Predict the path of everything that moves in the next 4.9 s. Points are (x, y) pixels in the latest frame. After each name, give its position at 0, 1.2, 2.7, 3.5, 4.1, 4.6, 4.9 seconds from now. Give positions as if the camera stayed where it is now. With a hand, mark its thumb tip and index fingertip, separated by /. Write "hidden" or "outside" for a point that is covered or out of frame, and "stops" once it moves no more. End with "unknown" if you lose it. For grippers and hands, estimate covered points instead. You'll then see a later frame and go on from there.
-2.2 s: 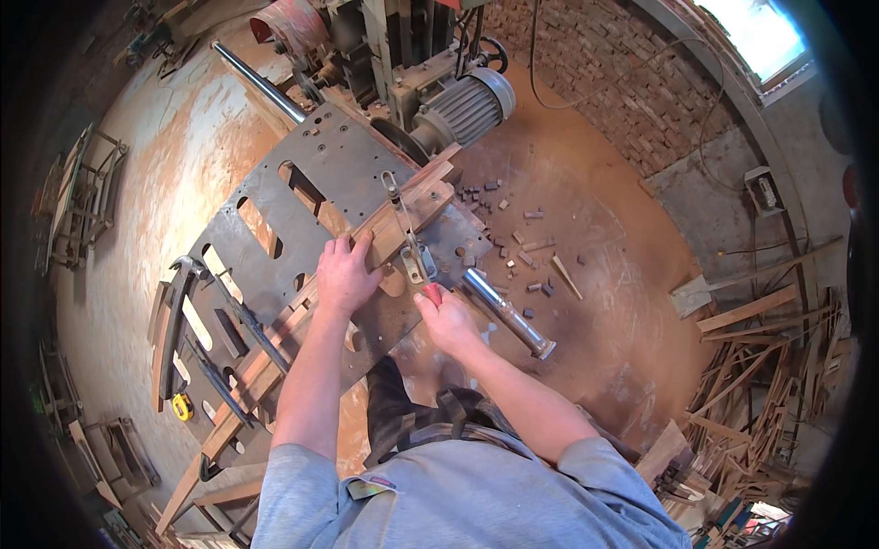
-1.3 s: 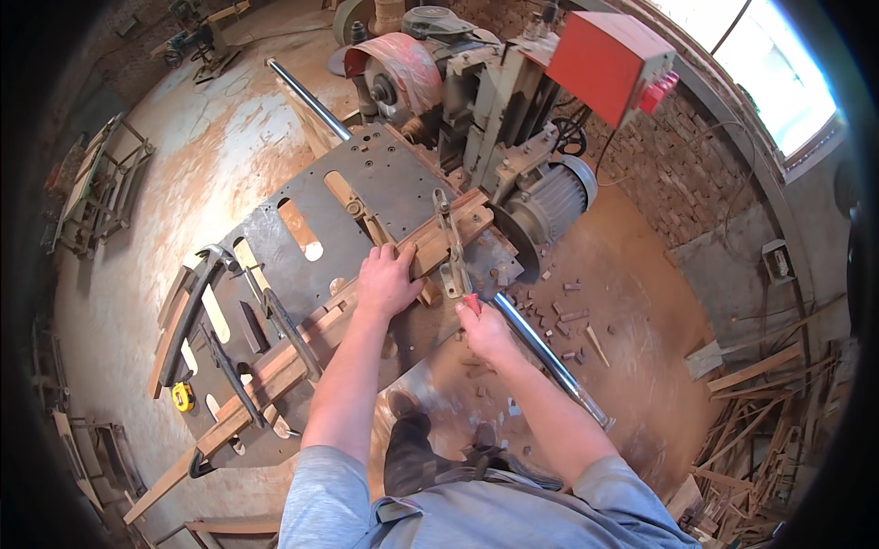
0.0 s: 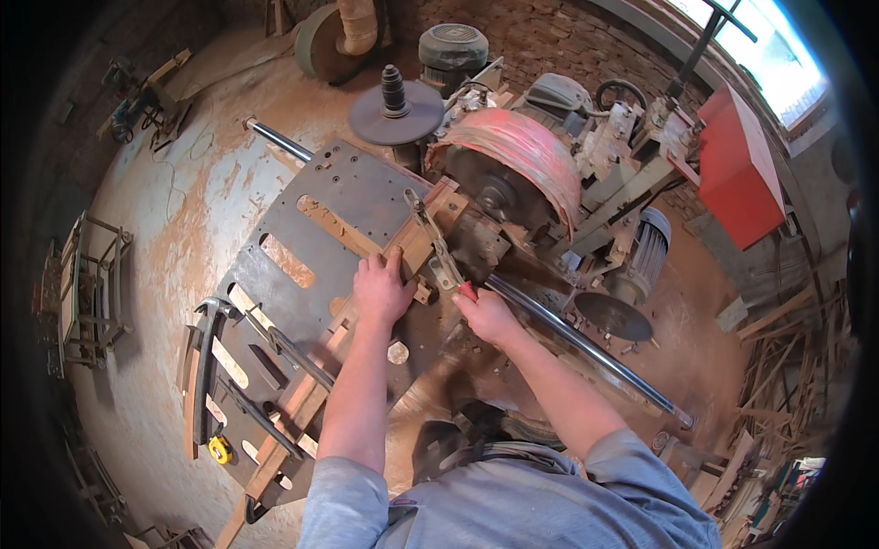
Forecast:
curved wooden slat: (408, 250) (397, 252) (368, 426) (534, 542) (629, 545) (701, 508) (748, 506)
curved wooden slat: (400, 243) (390, 245) (352, 433) outside outside (690, 509) (742, 506)
slotted metal sliding table: (316, 295) (322, 299) (343, 311) (491, 406) (569, 455) (587, 476) (587, 476)
red-handled toggle clamp: (444, 258) (443, 251) (450, 251) (585, 357) (679, 388) (655, 384) (655, 384)
left hand: (413, 282)/(398, 250) (411, 275)/(392, 245) (365, 452)/(350, 427) outside/(517, 547) outside/(619, 542) (686, 518)/(680, 508) (734, 517)/(740, 502)
right hand: (456, 297)/(463, 306) (456, 293)/(464, 293) (481, 302)/(493, 311) (635, 416)/(636, 422) (701, 436)/(694, 430) (679, 546)/(692, 522) (722, 532)/(722, 527)

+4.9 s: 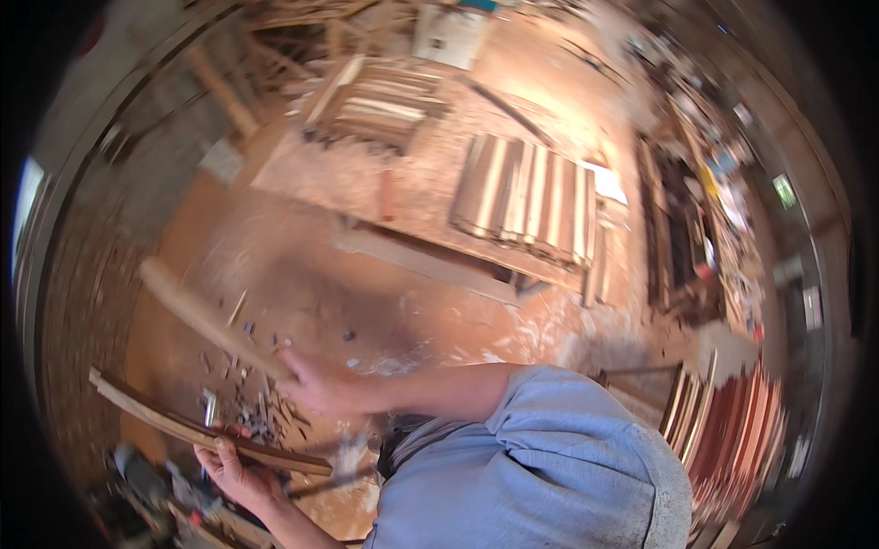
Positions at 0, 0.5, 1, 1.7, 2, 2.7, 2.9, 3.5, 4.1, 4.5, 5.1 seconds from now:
curved wooden slat: (227, 334) (497, 175) (501, 175) hidden hidden hidden hidden hidden hidden hidden hidden
curved wooden slat: (203, 438) (221, 428) (216, 484) (245, 542) outside outside outside (210, 530) (219, 540) outside outside
red-handled toggle clamp: (207, 493) (207, 493) (207, 493) (207, 493) (207, 493) (206, 505) (202, 504) (186, 511) (191, 530) stops
left hand: (225, 440)/(207, 428) (235, 428)/(224, 423) (221, 482)/(220, 476) outside outside outside outside (218, 539)/(223, 537) (227, 546)/(228, 544) outside (638, 501)/(637, 501)
right hand: (286, 386)/(288, 365) (489, 191)/(499, 191) (463, 199)/(479, 186) (262, 477)/(243, 476) (187, 520)/(170, 509) (203, 515)/(204, 502) (199, 514)/(200, 503) (193, 512)/(196, 504) (172, 507)/(158, 496) unknown

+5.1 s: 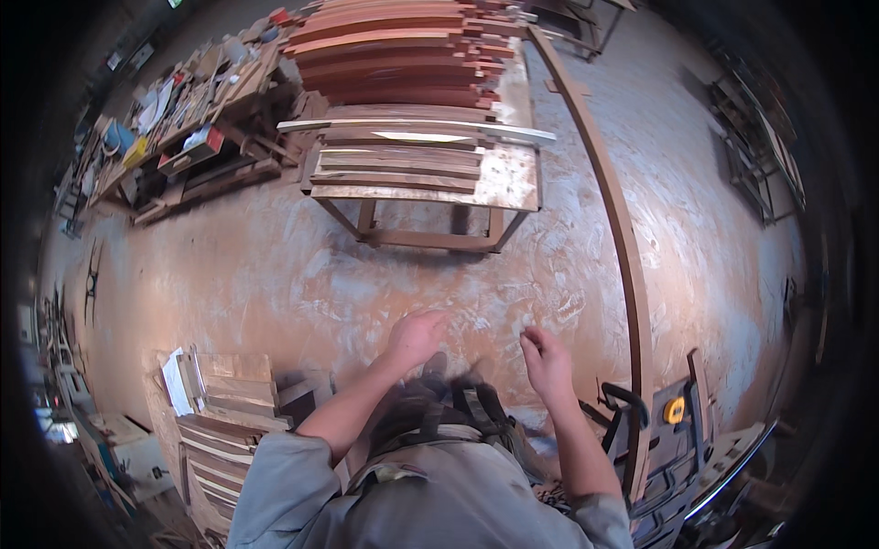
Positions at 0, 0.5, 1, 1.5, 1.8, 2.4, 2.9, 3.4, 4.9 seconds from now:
curved wooden slat: (396, 180) (398, 169) (407, 166) (416, 152) (419, 153) (564, 264) (706, 498) outside outside
left hand: (444, 327)/(447, 316) (393, 255)/(390, 252) (401, 186)/(408, 204) (397, 165)/(403, 164) (416, 166)/(426, 155) (552, 272)/(560, 264) (629, 498)/(637, 493) (651, 545)/(655, 533) outside
right hand: (524, 340)/(526, 331) (477, 194)/(476, 181) (490, 187)/(490, 178) (501, 186)/(500, 176) (507, 252)/(505, 238) (526, 376)/(522, 363) (578, 539)/(579, 530) outside outside

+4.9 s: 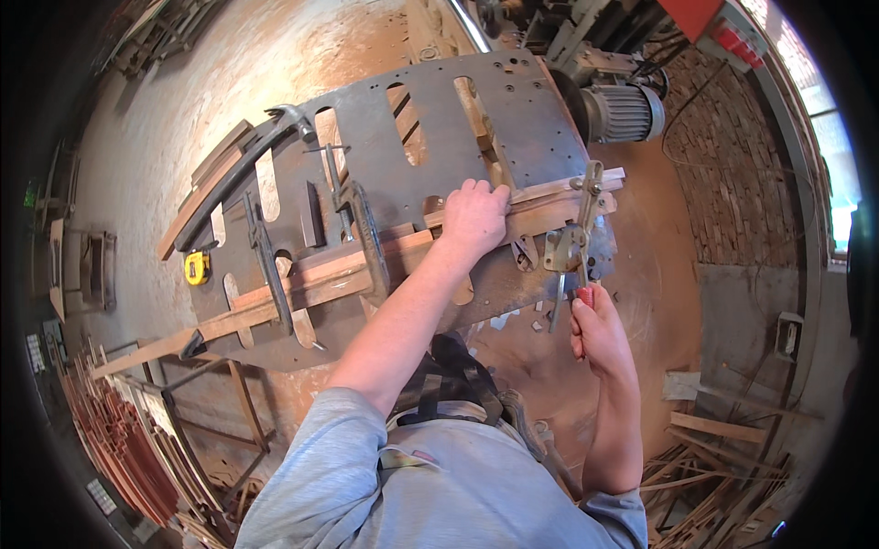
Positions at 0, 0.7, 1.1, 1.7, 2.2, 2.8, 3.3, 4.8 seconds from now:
curved wooden slat: (525, 203) (517, 207) (520, 203) (529, 193) (527, 185) (520, 181) (516, 180) (516, 170)
curved wooden slat: (522, 194) (519, 196) (519, 193) (540, 184) (540, 180) (531, 179) (522, 179) (529, 174)
slotted metal sliding table: (385, 206) (385, 206) (385, 206) (409, 173) (414, 166) (408, 178) (408, 177) (417, 172)
red-handled toggle clamp: (578, 244) (574, 244) (573, 244) (562, 238) (561, 236) (561, 230) (561, 224) (566, 238)
left hand: (500, 206)/(497, 200) (497, 207)/(490, 196) (505, 245)/(500, 190) (499, 244)/(500, 197) (494, 237)/(499, 192) (499, 233)/(505, 192) stops
right hand: (576, 301)/(574, 295) (569, 303)/(579, 287) (561, 292)/(564, 292) (545, 284)/(544, 286) (541, 276)/(539, 276) (542, 268)/(541, 266) stops

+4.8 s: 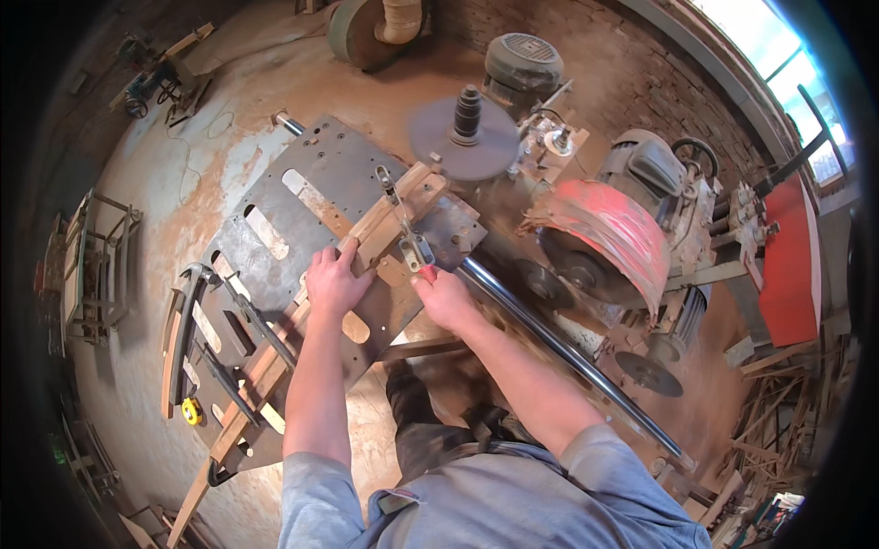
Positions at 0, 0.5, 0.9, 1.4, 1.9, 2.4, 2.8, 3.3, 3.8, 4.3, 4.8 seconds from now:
curved wooden slat: (371, 226) (367, 222) (364, 222) (294, 203) (263, 408) (361, 548) outside outside (734, 485) outside outside
curved wooden slat: (364, 220) (360, 216) (356, 217) (283, 197) (245, 411) outside outside outside (726, 482) (733, 486) (738, 490)
slotted metal sliding table: (295, 268) (295, 274) (290, 273) (300, 284) (345, 311) (432, 379) (528, 446) (581, 464) (612, 501) stops
red-handled toggle clamp: (412, 243) (412, 231) (402, 228) (398, 231) (468, 275) (571, 351) (659, 423) (689, 445) (709, 459) stops
left hand: (368, 273)/(353, 241) (354, 242)/(343, 233) (365, 227)/(357, 223) (297, 202)/(291, 194) (256, 421)/(250, 397) outside/(359, 530) outside outside (713, 502)/(705, 497) (755, 483)/(751, 475) (757, 508)/(765, 506)
right hand: (414, 278)/(423, 284) (420, 264)/(435, 258) (418, 259)/(428, 266) (411, 261)/(420, 271) (457, 301)/(462, 319) (565, 390)/(564, 393) (666, 438)/(661, 440) (692, 461)/(688, 458) (710, 531)/(718, 510) outside outside

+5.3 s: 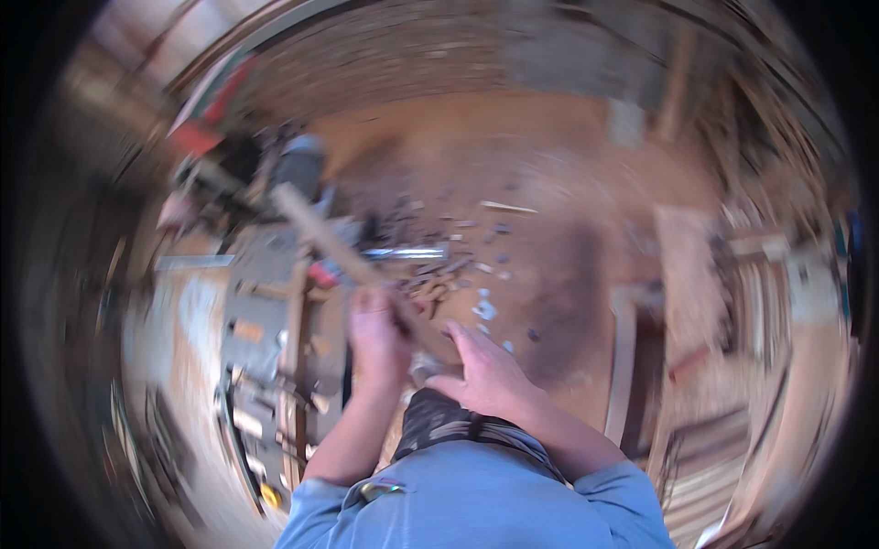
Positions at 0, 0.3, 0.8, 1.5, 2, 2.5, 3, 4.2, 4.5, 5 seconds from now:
curved wooden slat: (368, 279) (308, 336) (241, 327) (302, 287) (307, 286) (286, 314) hidden hidden hidden hidden
red-handled toggle clamp: (317, 268) (317, 268) (309, 269) (315, 265) (316, 266) (299, 269) hidden hidden hidden hidden
left hand: (375, 289)/(377, 286) (310, 344)/(273, 309) (237, 347)/(233, 352) (301, 293)/(305, 301) (301, 300)/(306, 300) (298, 325)/(292, 321) (437, 547)/(436, 543) outside outside outside
right hand: (440, 374)/(457, 322) (409, 351)/(395, 325) (329, 287)/(343, 281) (338, 281)/(347, 276) (337, 282)/(347, 277) (316, 274)/(311, 257) (328, 503)/(324, 499) outside stops

